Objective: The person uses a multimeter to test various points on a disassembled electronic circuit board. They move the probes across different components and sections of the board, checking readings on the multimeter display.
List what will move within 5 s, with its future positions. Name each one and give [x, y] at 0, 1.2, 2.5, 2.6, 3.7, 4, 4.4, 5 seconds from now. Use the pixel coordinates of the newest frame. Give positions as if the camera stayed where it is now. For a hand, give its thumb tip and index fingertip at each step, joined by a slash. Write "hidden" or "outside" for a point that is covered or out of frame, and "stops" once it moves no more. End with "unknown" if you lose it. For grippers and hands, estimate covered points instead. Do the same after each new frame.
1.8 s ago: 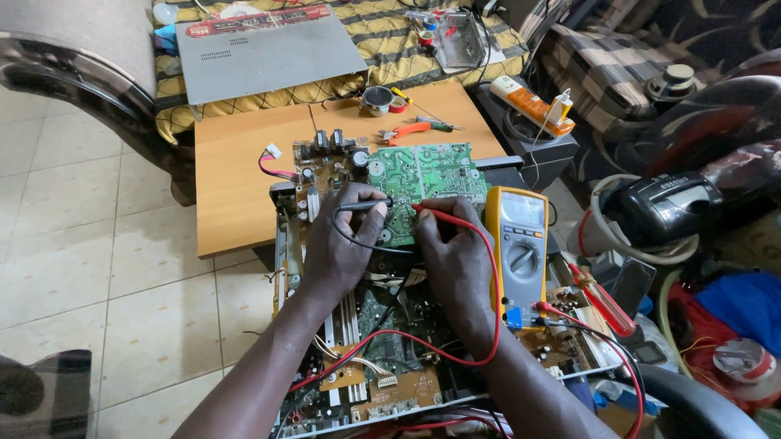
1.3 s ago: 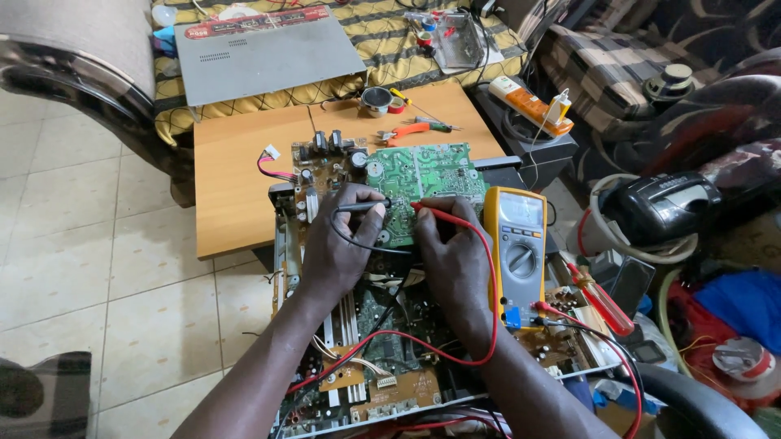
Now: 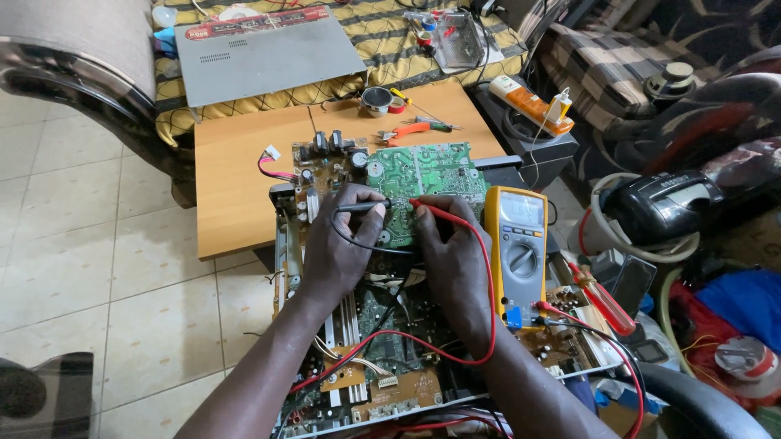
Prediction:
yellow digital multimeter: [517, 255] [517, 255] [517, 255] [517, 255] [516, 256] [518, 257] [511, 306] [454, 327]
red test probe: [433, 210] [436, 206] [446, 211] [436, 216] [320, 232] [281, 237] [303, 236] [305, 239]
black test probe: [365, 206] [364, 203] [349, 197] [349, 200] [283, 236] [246, 241] [266, 242] [271, 244]
left hand: [377, 205]/[381, 196] [376, 201]/[380, 194] [365, 192]/[372, 181] [366, 196]/[375, 184] [320, 232]/[308, 225] [277, 234]/[267, 230] [303, 234]/[292, 228] [304, 232]/[294, 226]
right hand: [421, 209]/[420, 196] [424, 202]/[422, 187] [436, 201]/[431, 185] [429, 207]/[422, 181] [468, 271]/[522, 213] [484, 271]/[543, 209] [491, 331]/[505, 262] [426, 358]/[443, 297]

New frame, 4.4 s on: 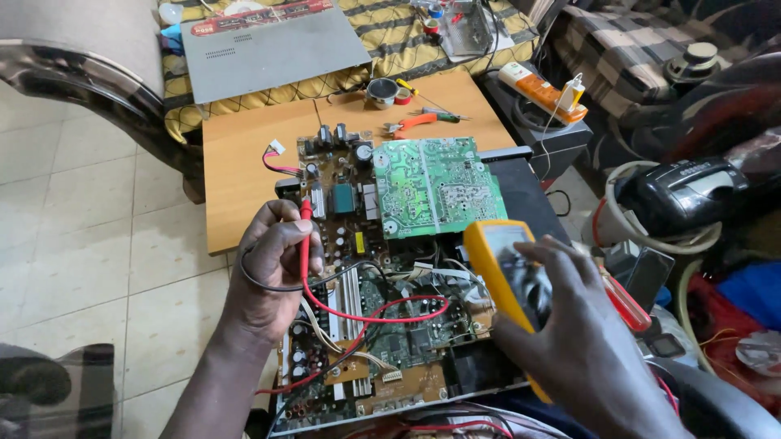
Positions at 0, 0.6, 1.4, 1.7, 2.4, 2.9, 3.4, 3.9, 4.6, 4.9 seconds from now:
yellow digital multimeter: [517, 299] [460, 320] [472, 318] stops
green and brown circuit board: [436, 187] [436, 187] [432, 187] [430, 185] [485, 157] [496, 179] [489, 180] [482, 183] [503, 175] [503, 175]
red test probe: [305, 229] [308, 233] [331, 238] [333, 238] [338, 240] [349, 239] [353, 240] [360, 239] [413, 258] [468, 279]
black test probe: [269, 237] [274, 238] [299, 240] [301, 239] [305, 242] [319, 241] [324, 242] [331, 245] [370, 276] [406, 310]
left hand: [306, 228]/[295, 222] [307, 225]/[297, 219] [334, 231]/[325, 228] [336, 231]/[329, 228] [342, 233]/[332, 232] [350, 235]/[343, 232] [354, 237]/[347, 234] [363, 238]/[355, 237] [415, 276]/[395, 263] [454, 323]/[431, 292]
right hand: [496, 324]/[511, 254] [431, 351]/[448, 290] [452, 245]/[468, 146] [452, 247]/[466, 148] [551, 170]/[486, 171] [546, 165]/[483, 192] [541, 174]/[492, 221] [525, 223]/[544, 244] [493, 289]/[487, 262] [497, 304]/[481, 270]

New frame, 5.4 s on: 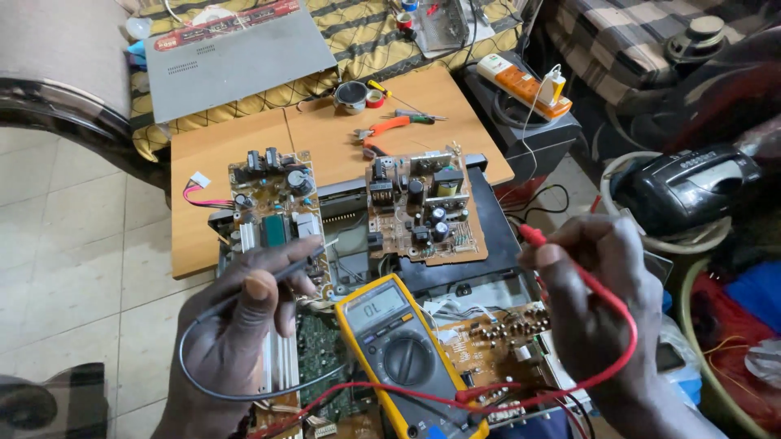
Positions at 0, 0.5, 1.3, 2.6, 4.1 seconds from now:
yellow digital multimeter: [405, 356] [405, 356] [380, 347] [325, 270] [328, 267]
red test probe: [555, 254] [503, 297] [464, 327] [525, 270] [502, 251]
black test probe: [283, 273] [327, 270] [287, 333] [236, 288] [431, 245]
left hand: [262, 279]/[308, 245] [346, 263]/[350, 255] [350, 333]/[315, 325] [295, 273]/[270, 269] [443, 254]/[449, 235]
right hand: [549, 247]/[564, 245] [471, 284]/[466, 302] [414, 376]/[423, 338] [507, 265]/[502, 242] [486, 248]/[477, 233]

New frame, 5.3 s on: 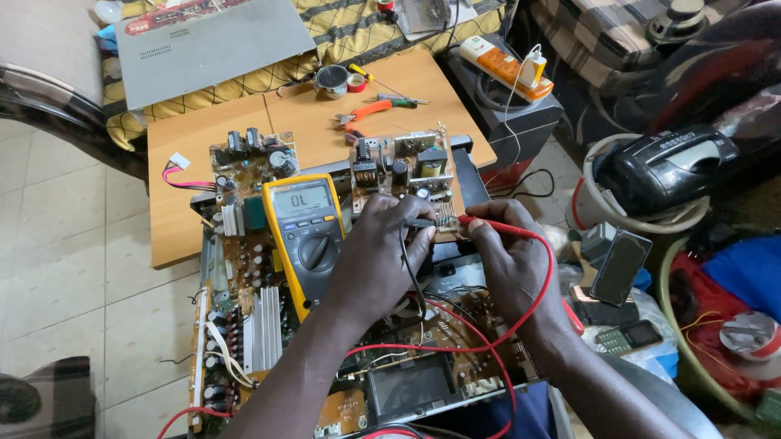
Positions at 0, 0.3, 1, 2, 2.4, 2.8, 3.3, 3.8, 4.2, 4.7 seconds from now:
black test probe: [419, 223] [419, 221] [382, 199] [410, 198] [420, 167] [430, 168] stops
left hand: [429, 232]/[433, 217] [427, 230]/[431, 216] [400, 200]/[402, 191] [425, 203]/[429, 196] [447, 189]/[436, 189] [453, 195]/[431, 186] [450, 185]/[428, 182] stops
right hand: [475, 220]/[467, 205] [480, 217]/[475, 202] [478, 218]/[470, 205] [477, 223]/[472, 209] [474, 228]/[472, 215] [469, 232]/[472, 219] [472, 230]/[477, 219] [470, 233]/[475, 221] [464, 234]/[469, 218] [463, 236]/[465, 219]

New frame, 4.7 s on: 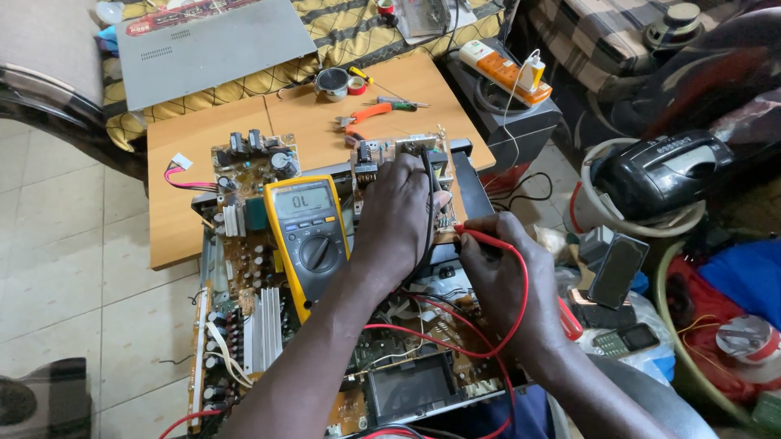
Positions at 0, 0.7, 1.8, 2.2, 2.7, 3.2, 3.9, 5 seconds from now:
right hand: [464, 239]/[465, 222] [461, 239]/[465, 224] [471, 228]/[475, 215] [463, 230]/[467, 217] [472, 228]/[476, 217] [464, 230]/[469, 219] [455, 238]/[456, 223] [477, 225]/[477, 218]

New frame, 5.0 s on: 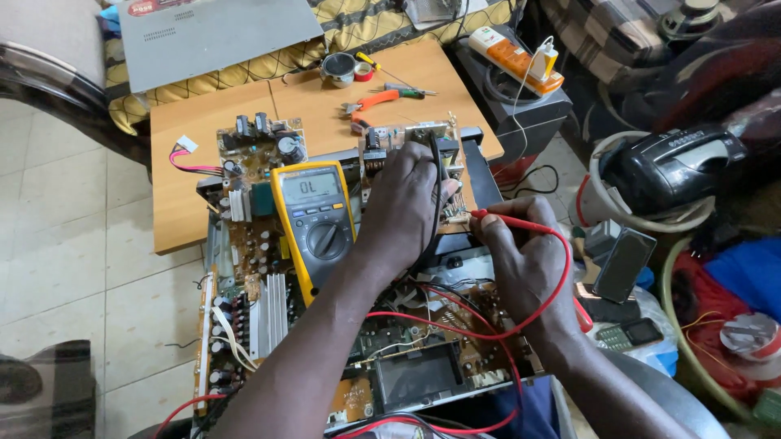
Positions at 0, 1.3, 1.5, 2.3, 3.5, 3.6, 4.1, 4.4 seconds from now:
red test probe: [499, 218] [494, 218] [493, 218] [489, 216] [486, 218] [486, 218] [490, 215] [481, 217]
left hand: [461, 179]/[435, 181] [444, 177]/[440, 174] [445, 179]/[441, 175] stops
right hand: [489, 214]/[489, 207] [481, 214]/[489, 205] [481, 215]/[488, 203] [474, 219]/[476, 207] [471, 221]/[475, 208] [470, 221]/[474, 207] [477, 218]/[483, 207] [467, 221]/[472, 206]

